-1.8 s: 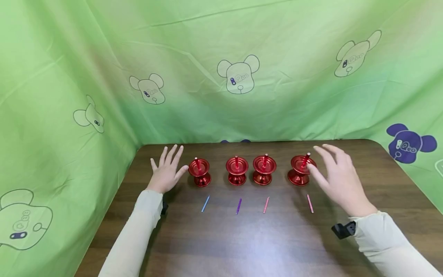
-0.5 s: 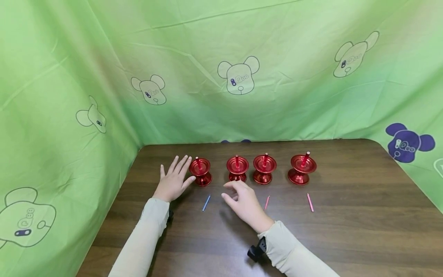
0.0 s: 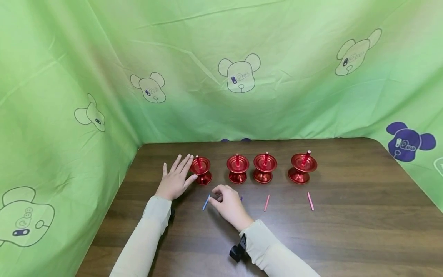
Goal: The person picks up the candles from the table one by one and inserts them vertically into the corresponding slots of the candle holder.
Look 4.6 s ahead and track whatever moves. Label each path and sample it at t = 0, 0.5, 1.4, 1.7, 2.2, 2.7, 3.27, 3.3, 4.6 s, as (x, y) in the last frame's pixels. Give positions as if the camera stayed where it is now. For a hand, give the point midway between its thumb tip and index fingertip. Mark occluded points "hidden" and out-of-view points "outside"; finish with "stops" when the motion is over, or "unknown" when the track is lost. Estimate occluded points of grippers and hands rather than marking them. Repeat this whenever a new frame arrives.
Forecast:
blue candle: (206, 202) (206, 204) hidden hidden hidden hidden (215, 199) (215, 199) (213, 177)
right hand: (222, 196) (219, 197) (223, 198) (223, 198) (224, 201) (222, 193) (222, 189) (222, 189) (221, 168)

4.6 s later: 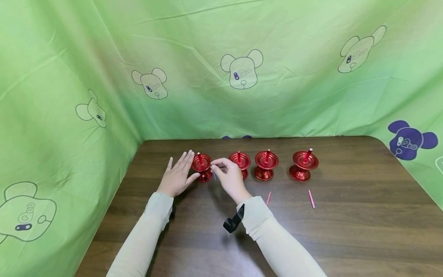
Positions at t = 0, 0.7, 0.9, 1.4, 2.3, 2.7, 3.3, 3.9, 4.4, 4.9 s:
blue candle: (214, 174) (211, 162) (209, 158) (205, 151) (199, 149) stops
right hand: (222, 165) (221, 153) (219, 150) (214, 143) (208, 142) (207, 143) (206, 145) (207, 146) (207, 143) (211, 136)

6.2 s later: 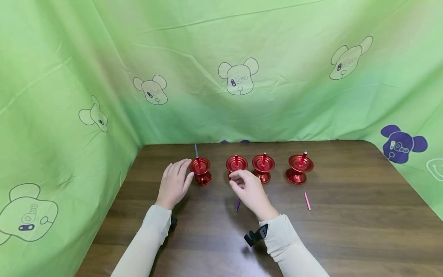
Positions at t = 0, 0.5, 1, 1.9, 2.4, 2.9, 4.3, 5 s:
purple candle: (238, 205) (238, 205) (237, 205) (239, 206) hidden hidden (247, 189) (247, 176)
left hand: (205, 166) (221, 171) (236, 171) unknown
right hand: (241, 179) (249, 189) (251, 195) (252, 202) (253, 201) (254, 201) (257, 180) (258, 171)

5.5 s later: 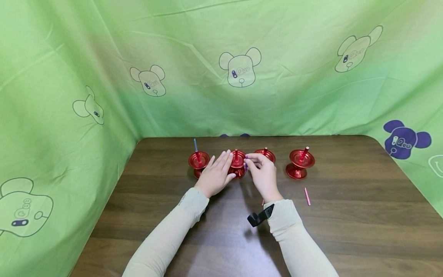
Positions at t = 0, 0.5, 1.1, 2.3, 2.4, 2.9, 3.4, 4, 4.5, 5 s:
purple candle: (246, 164) (244, 155) (241, 149) (236, 147) stops
right hand: (257, 157) (256, 148) (253, 142) (247, 140) (247, 140) (246, 141) (247, 141) (250, 137) (266, 147) (277, 166)

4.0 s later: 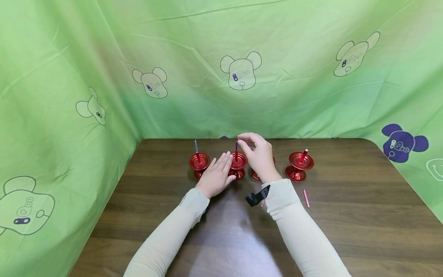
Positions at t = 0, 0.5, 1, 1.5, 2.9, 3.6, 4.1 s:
left hand: (246, 166) (246, 165) (246, 166) (261, 171) (273, 173) (273, 174) unknown
right hand: (250, 139) (266, 149) (277, 167) (279, 183) (283, 200) (285, 197) (286, 188)

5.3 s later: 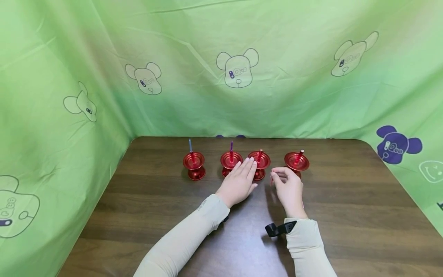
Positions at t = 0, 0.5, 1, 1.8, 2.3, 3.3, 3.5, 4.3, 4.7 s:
pink candle: (272, 179) (272, 166) (269, 154) (263, 147) stops
right hand: (284, 171) (285, 159) (283, 146) (277, 139) (276, 139) (274, 141) (274, 141) (283, 140) (296, 149)

